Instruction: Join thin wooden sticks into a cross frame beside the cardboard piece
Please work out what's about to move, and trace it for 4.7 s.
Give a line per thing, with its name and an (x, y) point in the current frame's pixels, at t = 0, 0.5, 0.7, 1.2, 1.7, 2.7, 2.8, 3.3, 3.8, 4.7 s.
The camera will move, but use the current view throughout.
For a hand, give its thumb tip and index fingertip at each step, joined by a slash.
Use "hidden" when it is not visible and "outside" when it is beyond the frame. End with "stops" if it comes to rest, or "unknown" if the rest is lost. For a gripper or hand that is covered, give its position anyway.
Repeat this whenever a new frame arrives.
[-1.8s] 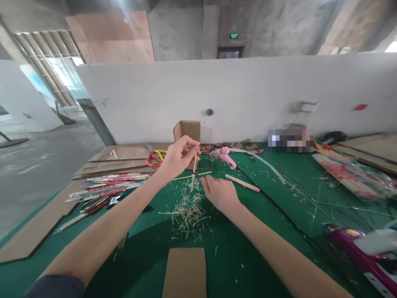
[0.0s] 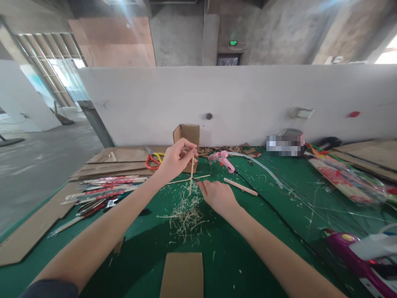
small craft knife: (196, 182) (195, 182) (196, 182) (196, 184) (195, 185) (195, 186) (194, 186) (195, 185) (194, 192) (196, 186)
right hand: (200, 184)/(207, 190) (200, 185)/(206, 192) (200, 185)/(206, 191) (199, 186)/(207, 191) (200, 186)/(206, 192) (199, 187)/(205, 193) (198, 187)/(204, 195) (199, 187)/(206, 190) (198, 192)/(206, 197) (200, 187)/(207, 191)

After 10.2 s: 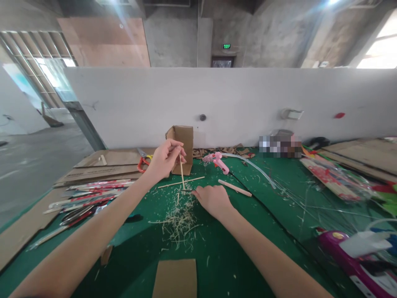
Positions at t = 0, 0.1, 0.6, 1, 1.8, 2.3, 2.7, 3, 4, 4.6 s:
small craft knife: (189, 191) (188, 183) (189, 192) (191, 182) (189, 192) (189, 192) (192, 183) (192, 184) (193, 182) (191, 189)
right hand: (194, 188)/(201, 192) (194, 186)/(201, 188) (195, 188)/(202, 190) (196, 185)/(203, 187) (194, 190)/(201, 192) (193, 191)/(200, 193) (197, 187)/(198, 187) (197, 186)/(197, 184) (197, 185)/(198, 185) (197, 189)/(200, 191)

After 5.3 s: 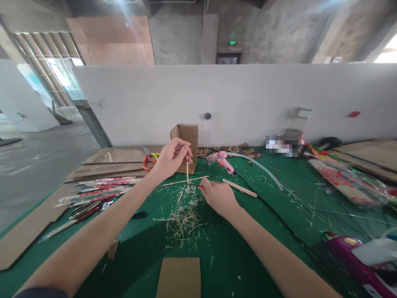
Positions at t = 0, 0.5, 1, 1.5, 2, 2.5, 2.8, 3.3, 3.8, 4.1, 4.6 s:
right hand: (201, 187)/(205, 187) (202, 187)/(206, 188) (202, 188)/(205, 189) (202, 184)/(206, 185) (201, 187)/(205, 187) (202, 188)/(205, 188) (202, 189)/(205, 189) (203, 188)/(203, 190) (200, 188)/(196, 186) (199, 186)/(196, 185) (198, 189)/(196, 193)

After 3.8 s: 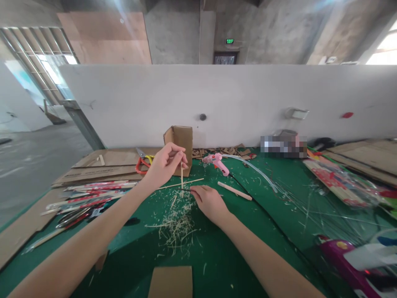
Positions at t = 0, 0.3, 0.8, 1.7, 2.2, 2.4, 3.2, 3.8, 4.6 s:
small craft knife: (189, 190) (188, 189) (186, 190) (187, 193) (188, 182) (187, 185) (187, 193) (187, 191) (189, 183)

